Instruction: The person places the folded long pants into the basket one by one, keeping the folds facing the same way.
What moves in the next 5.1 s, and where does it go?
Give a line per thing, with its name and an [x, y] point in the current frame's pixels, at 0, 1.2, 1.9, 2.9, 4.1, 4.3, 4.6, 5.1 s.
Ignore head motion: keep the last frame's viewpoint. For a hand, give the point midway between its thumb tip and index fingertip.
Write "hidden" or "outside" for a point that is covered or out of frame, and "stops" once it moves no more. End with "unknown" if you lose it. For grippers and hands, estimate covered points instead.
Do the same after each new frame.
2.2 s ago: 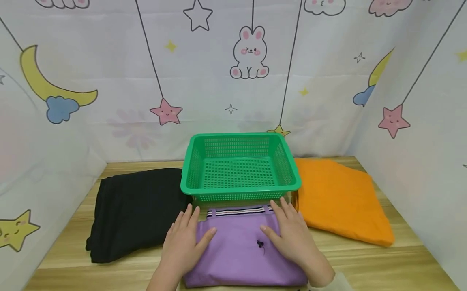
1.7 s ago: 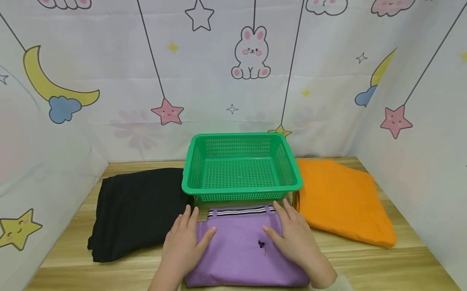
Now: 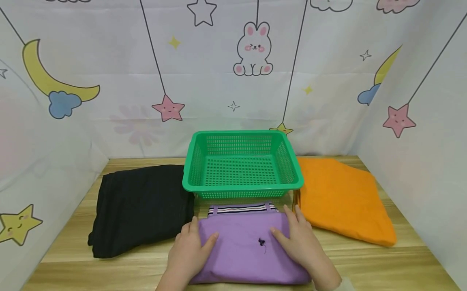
left hand: [202, 223] [199, 230] [203, 229] [209, 233] [212, 237] [212, 239] [212, 240] [211, 244]
right hand: [275, 214] [286, 218] [289, 220] [285, 232] [282, 228] [282, 230] stops

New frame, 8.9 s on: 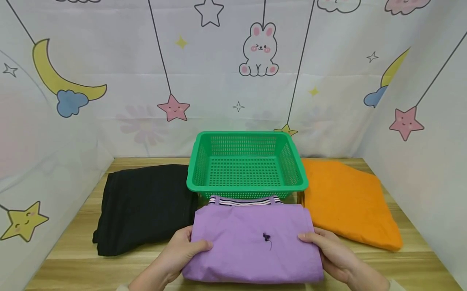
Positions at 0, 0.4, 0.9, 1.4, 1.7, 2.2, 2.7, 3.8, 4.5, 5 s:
folded purple pants: [252, 241] [252, 240] [252, 239] [252, 238] [252, 239] [252, 240] [253, 238] [251, 230] [249, 226] [248, 223]
left hand: [208, 236] [208, 235] [208, 235] [208, 234] [207, 234] [207, 235] [207, 233] [204, 227] [203, 222] [203, 220]

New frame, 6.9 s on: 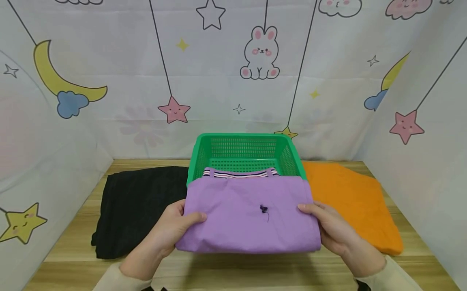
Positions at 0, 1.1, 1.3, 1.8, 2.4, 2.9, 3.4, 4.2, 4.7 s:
folded purple pants: [248, 212] [247, 204] [247, 203] [247, 199] [246, 197] [247, 195] [247, 192] [248, 188] [247, 185]
left hand: [203, 209] [203, 201] [202, 200] [202, 197] [201, 194] [202, 191] [202, 190] [203, 185] [203, 182]
right hand: [289, 203] [287, 195] [286, 194] [286, 190] [285, 186] [286, 184] [285, 182] [286, 178] [285, 175]

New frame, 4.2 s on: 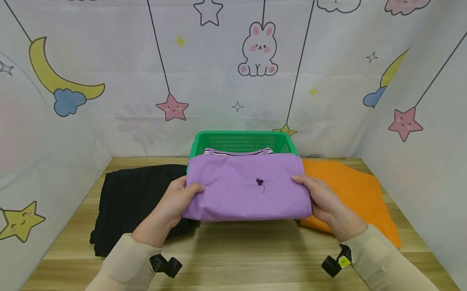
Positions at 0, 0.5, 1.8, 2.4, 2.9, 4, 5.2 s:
folded purple pants: [246, 186] [245, 183] [245, 177] [246, 174] [246, 171] [247, 166] [248, 161]
left hand: [201, 183] [201, 180] [201, 174] [201, 171] [203, 168] [204, 163] [205, 157]
right hand: [284, 176] [283, 173] [282, 167] [282, 164] [282, 161] [281, 157] [282, 152]

